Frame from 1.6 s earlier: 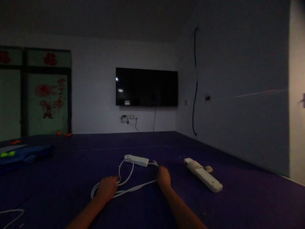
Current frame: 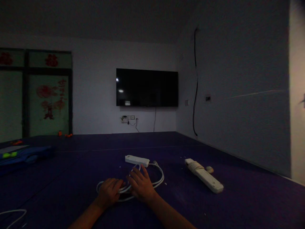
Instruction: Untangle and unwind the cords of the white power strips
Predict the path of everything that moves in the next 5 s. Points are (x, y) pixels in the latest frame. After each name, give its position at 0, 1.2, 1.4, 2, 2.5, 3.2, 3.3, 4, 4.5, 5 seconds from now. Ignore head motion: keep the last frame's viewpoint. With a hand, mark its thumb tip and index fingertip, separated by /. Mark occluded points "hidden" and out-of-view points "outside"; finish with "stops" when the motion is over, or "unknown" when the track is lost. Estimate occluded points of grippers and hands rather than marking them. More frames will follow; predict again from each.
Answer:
left hand: (119, 188)/(123, 183) (123, 185)/(125, 187) (123, 186)/(126, 187) (124, 186)/(126, 187) (124, 187)/(125, 188) (125, 187)/(125, 189) (125, 187)/(125, 189) (124, 188)/(125, 189) (123, 188)/(125, 190) (123, 190)/(125, 190)
right hand: (129, 190)/(125, 179) (144, 173)/(141, 172) (144, 175)/(141, 173) (144, 177)/(141, 176) stops

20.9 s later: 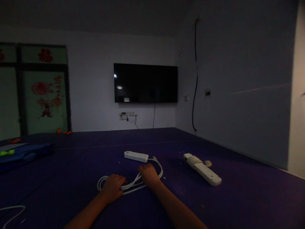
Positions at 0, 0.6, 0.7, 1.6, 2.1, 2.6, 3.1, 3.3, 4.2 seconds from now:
left hand: (124, 186)/(124, 188) (124, 185)/(124, 188) (124, 186)/(124, 188) (124, 185)/(124, 188) (125, 178)/(123, 183) (122, 174)/(121, 179) (118, 171)/(118, 174) (117, 170)/(118, 166) (132, 173)/(136, 171)
right hand: (143, 175)/(140, 173) (142, 174)/(140, 173) (143, 175)/(139, 173) (141, 174)/(139, 173) (137, 175)/(140, 178) (134, 184)/(140, 181) (130, 193)/(138, 185) (130, 188)/(137, 184) (135, 164)/(137, 171)

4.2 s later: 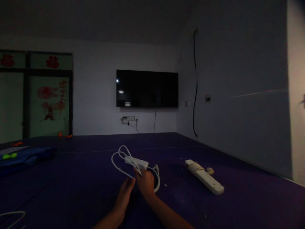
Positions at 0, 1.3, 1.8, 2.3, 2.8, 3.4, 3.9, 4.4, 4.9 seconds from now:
left hand: (133, 179)/(137, 177) (128, 176)/(129, 183) (126, 177)/(125, 177) (115, 170)/(114, 171) (136, 184)/(136, 186) (132, 180)/(126, 192) (131, 180)/(131, 191) (134, 202)/(137, 183) (136, 203)/(136, 184)
right hand: (136, 170)/(138, 177) (144, 166)/(140, 174) (135, 172)/(138, 178) (132, 172)/(134, 181) (135, 171)/(136, 181) (133, 172)/(135, 180) (134, 175)/(136, 182) (139, 172)/(137, 178) (137, 175)/(135, 180)

